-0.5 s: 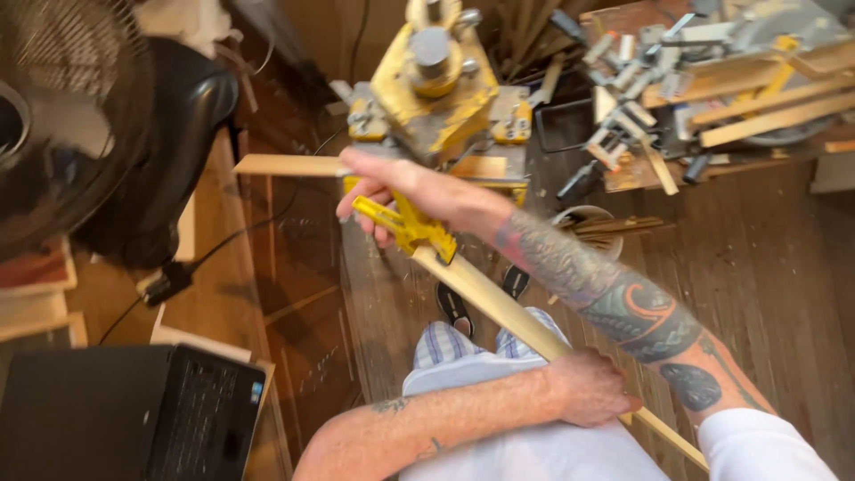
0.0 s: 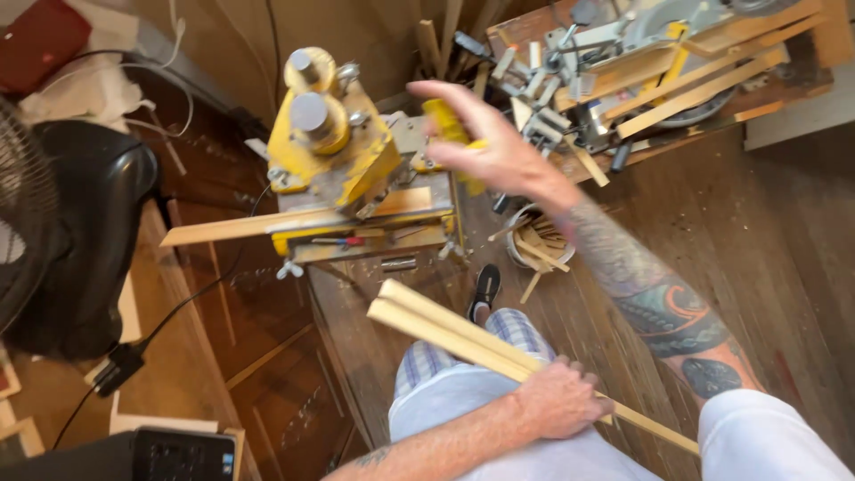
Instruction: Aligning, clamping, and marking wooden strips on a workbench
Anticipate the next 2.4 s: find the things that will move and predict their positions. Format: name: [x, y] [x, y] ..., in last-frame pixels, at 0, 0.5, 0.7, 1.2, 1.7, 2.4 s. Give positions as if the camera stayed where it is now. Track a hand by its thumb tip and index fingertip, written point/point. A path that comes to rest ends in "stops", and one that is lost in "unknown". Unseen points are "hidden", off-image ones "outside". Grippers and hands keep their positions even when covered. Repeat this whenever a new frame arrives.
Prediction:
yellow spring clamp: [452, 138] [561, 185] [544, 182] [568, 163] stops
long pale wooden strip: [537, 367] [564, 368] [578, 368] [598, 330] [596, 325] [498, 353]
short pale wooden strip: [484, 359] [463, 375] [457, 386] [476, 356] [520, 360] [623, 126]
left hand: [598, 408]/[595, 406] [576, 384]/[575, 374] [562, 386]/[564, 370] [584, 339]/[579, 340] [565, 337]/[558, 353] [498, 364]/[505, 355]
right hand: [431, 152]/[414, 86] [556, 197]/[577, 148] [541, 188]/[561, 153] [589, 306]/[576, 295] [608, 322]/[604, 319] [679, 192]/[677, 166]

